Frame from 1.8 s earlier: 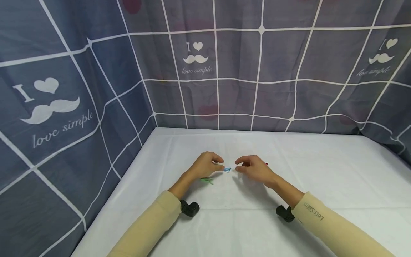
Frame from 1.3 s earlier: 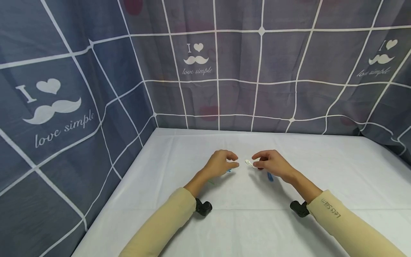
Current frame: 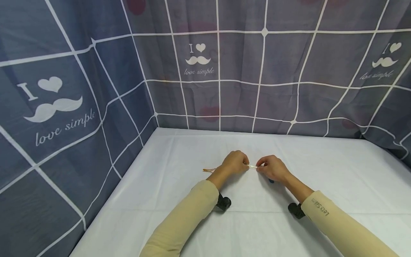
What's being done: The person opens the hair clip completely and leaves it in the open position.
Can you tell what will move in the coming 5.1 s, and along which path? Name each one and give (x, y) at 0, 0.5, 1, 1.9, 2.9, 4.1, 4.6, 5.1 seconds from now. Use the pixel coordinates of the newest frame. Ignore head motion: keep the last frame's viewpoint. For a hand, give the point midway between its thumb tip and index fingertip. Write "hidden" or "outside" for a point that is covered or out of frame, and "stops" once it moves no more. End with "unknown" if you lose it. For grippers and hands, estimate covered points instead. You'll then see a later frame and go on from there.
white snap hair clip: (252, 166) (253, 167) (251, 168) (240, 168) (234, 179) (233, 182) (233, 181) (231, 180)
left hand: (248, 167) (247, 169) (247, 169) (235, 171) (229, 184) (228, 187) (227, 185) (225, 184)
right hand: (257, 170) (257, 170) (256, 171) (242, 172) (236, 185) stops

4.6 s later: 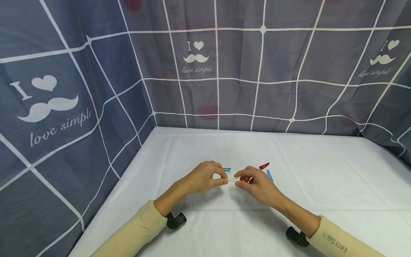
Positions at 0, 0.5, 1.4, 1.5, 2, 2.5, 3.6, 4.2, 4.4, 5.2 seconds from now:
white snap hair clip: (232, 180) (230, 179) (224, 178) (224, 179) stops
left hand: (226, 184) (224, 183) (219, 182) (219, 182) (218, 184) (218, 184) (224, 180) (249, 164) (251, 162) (261, 167)
right hand: (234, 183) (233, 183) (229, 182) (228, 182) (228, 185) (229, 186) (233, 181) (259, 165) (268, 159) (269, 166)

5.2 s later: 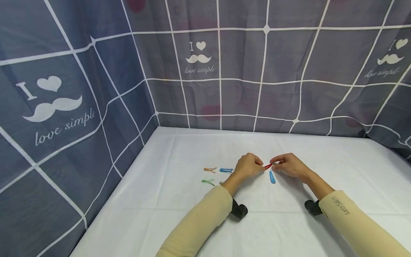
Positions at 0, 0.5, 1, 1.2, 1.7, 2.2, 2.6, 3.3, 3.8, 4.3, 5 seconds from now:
red snap hair clip: (268, 166) (267, 167) (267, 167) (267, 167) (268, 167) (267, 167) (259, 165) (248, 170) (248, 174) stops
left hand: (263, 168) (263, 170) (263, 169) (263, 169) (263, 170) (262, 169) (254, 167) (243, 174) (244, 177) stops
right hand: (272, 167) (271, 170) (272, 171) (272, 171) (272, 172) (272, 172) (263, 169) (250, 175) (250, 179) stops

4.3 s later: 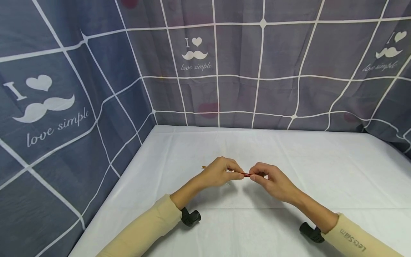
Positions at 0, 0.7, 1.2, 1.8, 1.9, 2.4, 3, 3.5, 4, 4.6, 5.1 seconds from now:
red snap hair clip: (247, 175) (247, 172) (246, 169) (244, 165) (244, 164) (244, 168) stops
left hand: (244, 178) (243, 176) (242, 172) (240, 168) (239, 167) (238, 170) (238, 170) (238, 170) (238, 170) (244, 166) (265, 170)
right hand: (249, 179) (249, 177) (251, 172) (250, 168) (249, 167) (249, 170) (249, 171) (250, 171) (249, 170) (250, 167) (266, 164)

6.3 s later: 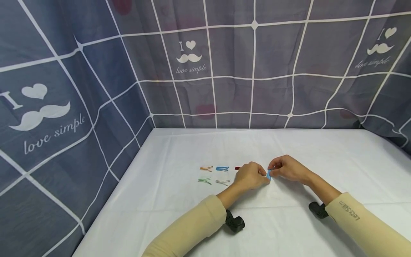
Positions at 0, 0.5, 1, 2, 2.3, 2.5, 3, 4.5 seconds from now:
blue snap hair clip: (268, 175) (268, 176) (268, 176) (259, 173) (250, 172) (245, 173) (244, 178) (243, 179)
left hand: (268, 181) (264, 180) (263, 180) (256, 178) (246, 176) (241, 177) (240, 183) (237, 182)
right hand: (270, 175) (272, 178) (272, 180) (264, 177) (253, 176) (249, 177) (247, 182) (247, 182)

